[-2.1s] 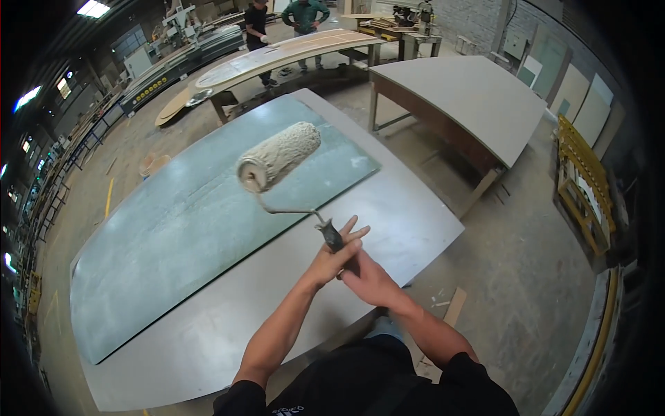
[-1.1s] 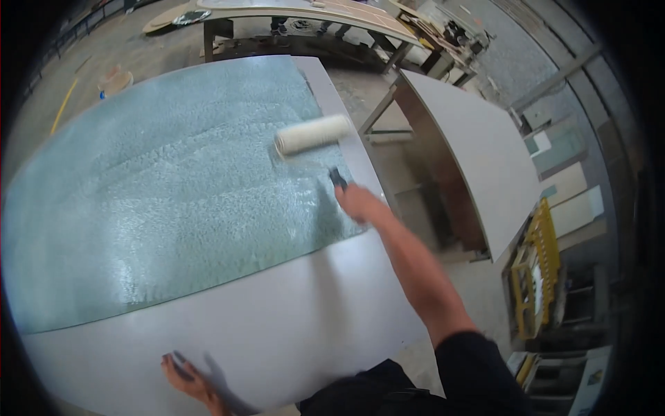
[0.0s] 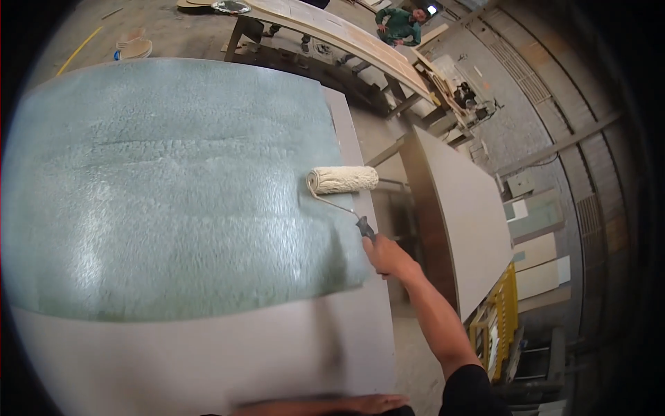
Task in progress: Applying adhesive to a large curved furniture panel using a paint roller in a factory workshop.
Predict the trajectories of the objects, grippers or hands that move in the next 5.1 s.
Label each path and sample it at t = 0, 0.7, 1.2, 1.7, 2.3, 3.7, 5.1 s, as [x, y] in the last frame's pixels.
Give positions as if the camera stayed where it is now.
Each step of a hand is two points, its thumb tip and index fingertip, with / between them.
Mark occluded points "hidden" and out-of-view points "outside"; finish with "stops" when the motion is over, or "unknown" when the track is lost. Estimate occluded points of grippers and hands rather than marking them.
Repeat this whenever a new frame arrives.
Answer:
paint roller with cream sleeve and dark handle: [342, 181] [342, 143] [363, 229] [364, 277] [427, 265] [128, 288] [126, 154]
left hand: [400, 404]/[407, 397] [395, 407]/[402, 411] outside outside outside [407, 415]/[415, 396] outside
right hand: [364, 230]/[373, 248] [357, 197]/[366, 220] [379, 301]/[388, 311] [365, 347]/[372, 351] [454, 336]/[457, 332] [208, 294]/[235, 269] [317, 257]/[330, 225]

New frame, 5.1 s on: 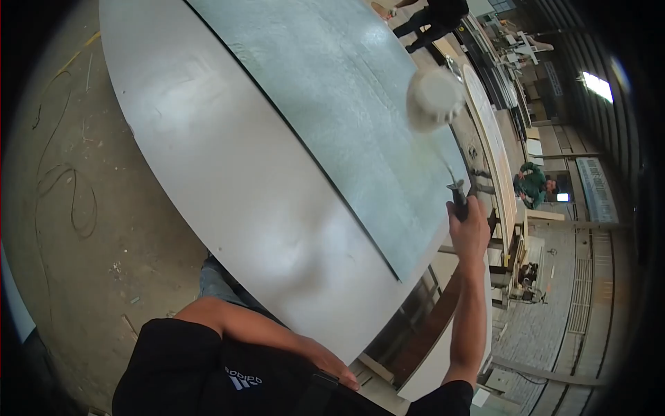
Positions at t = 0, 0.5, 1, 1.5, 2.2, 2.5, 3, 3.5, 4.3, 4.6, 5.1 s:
paint roller with cream sleeve and dark handle: [436, 99] [397, 217] [332, 111] [264, 29] [253, 28] [296, 88] [386, 238] [401, 195] [332, 14] [382, 110] [423, 201]
left hand: [357, 388]/[352, 392] [366, 387]/[362, 386] [350, 359]/[353, 364] [288, 307]/[301, 329] [265, 295]/[287, 323] [280, 316]/[295, 336] [330, 368]/[333, 369] [323, 352]/[322, 359] [283, 328]/[300, 342] [277, 346]/[298, 359] [316, 356]/[321, 367]
right hand: [452, 205]/[465, 200] [428, 260]/[435, 261] [391, 150]/[399, 150] [316, 68]/[325, 71] [309, 58]/[322, 62] [357, 131]/[367, 134] [415, 292]/[418, 291] [431, 246]/[435, 251] [373, 52]/[381, 59] [422, 154]/[430, 159] [446, 244]/[451, 250]

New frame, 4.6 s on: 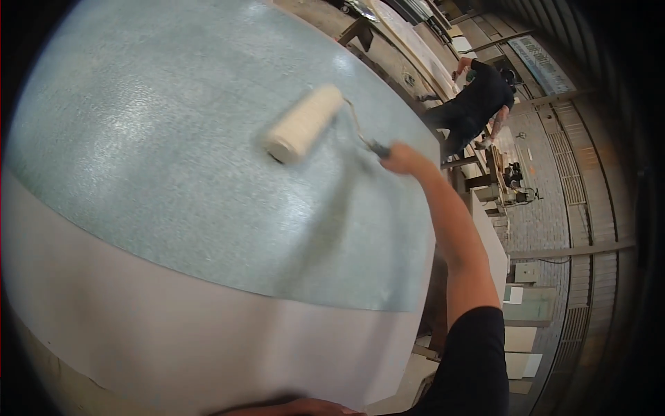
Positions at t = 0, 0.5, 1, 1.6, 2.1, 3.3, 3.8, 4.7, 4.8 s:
paint roller with cream sleeve and dark handle: [304, 125] [399, 203] [367, 152] [405, 260] [243, 147] [132, 112] hidden hidden hidden
left hand: outside [369, 414]/[376, 415] [387, 408]/[381, 404] [341, 394]/[359, 384] outside unknown
right hand: [382, 162]/[393, 161] [442, 244]/[448, 244] [413, 209]/[419, 217] [452, 285]/[458, 278] [333, 204]/[347, 202] [176, 143]/[227, 149] unknown

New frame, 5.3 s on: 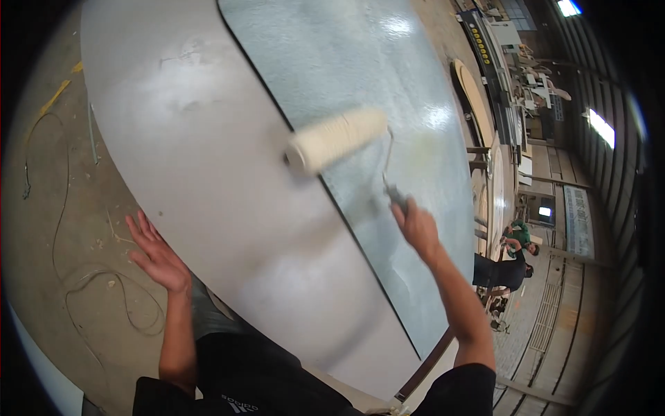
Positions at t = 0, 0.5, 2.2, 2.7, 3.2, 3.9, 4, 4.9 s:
paint roller with cream sleeve and dark handle: [338, 140] [381, 218] outside outside outside outside outside outside
left hand: [125, 252]/[126, 216] [140, 250]/[137, 216] [55, 84]/[66, 80] unknown
right hand: [393, 208]/[406, 206] [421, 268]/[434, 269] [279, 27]/[304, 30] [246, 37]/[271, 47] outside outside outside outside

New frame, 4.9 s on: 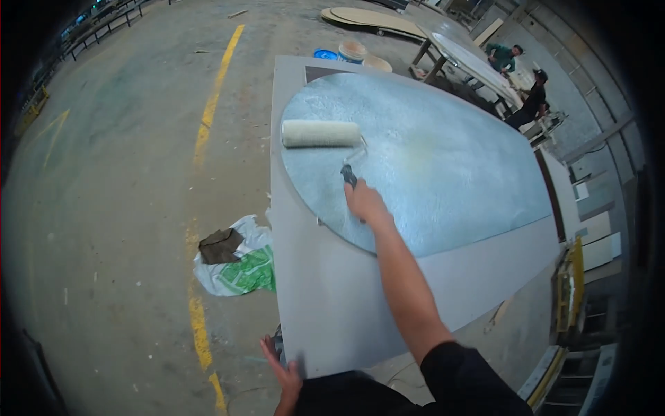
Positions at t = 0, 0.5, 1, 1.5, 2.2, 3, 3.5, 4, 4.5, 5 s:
paint roller with cream sleeve and dark handle: [322, 134] [323, 86] [324, 72] [336, 77] [351, 121] [366, 206] [389, 206] [411, 100] [413, 175] [428, 195]
left hand: [295, 362]/[261, 341] [297, 359]/[269, 335] [312, 366]/[279, 344] [302, 369]/[281, 351] [312, 341]/[268, 313] [366, 285]/[358, 279] [378, 270]/[359, 262] [403, 125]/[392, 134] [410, 227]/[396, 246] [427, 246]/[409, 259]
right hand: [349, 186]/[359, 186] [350, 123]/[364, 138] [352, 108]/[366, 123] [366, 110]/[381, 125] [387, 169]/[397, 180] [428, 312]/[425, 302] [476, 320]/[477, 313] [483, 297]/[483, 292] [491, 294]/[490, 291] [494, 303]/[493, 298]

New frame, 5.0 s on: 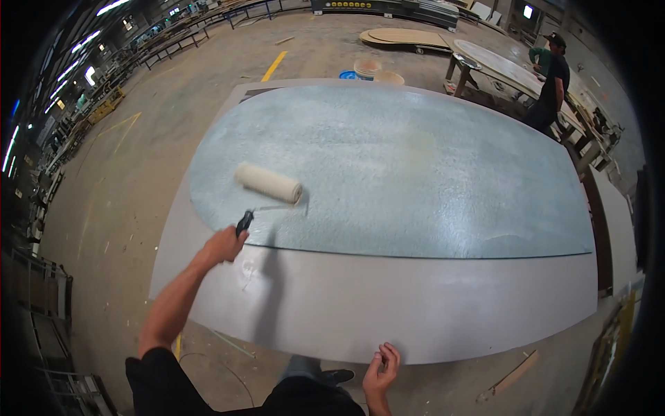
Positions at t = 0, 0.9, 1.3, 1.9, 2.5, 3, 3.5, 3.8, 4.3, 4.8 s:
paint roller with cream sleeve and dark handle: [269, 183] [313, 201] [328, 195] [377, 103] [369, 237] [421, 127] [422, 144] [432, 244] [474, 145] [477, 138]
left hand: [250, 232]/[236, 241] [296, 259]/[282, 275] [312, 250]/[295, 264] [377, 135]/[373, 146] [365, 307]/[346, 316] [409, 163]/[399, 177] [423, 190]/[409, 204] [433, 310]/[415, 320] [466, 179]/[457, 193] [471, 174]/[465, 186]
right hand: [378, 356]/[380, 348] [442, 353]/[450, 343] [458, 353]/[465, 342] [460, 324]/[465, 314] [475, 347]/[475, 342] [499, 314]/[499, 309] [503, 313]/[500, 310] [511, 322]/[510, 316] [530, 313]/[532, 306] [535, 311]/[537, 303]

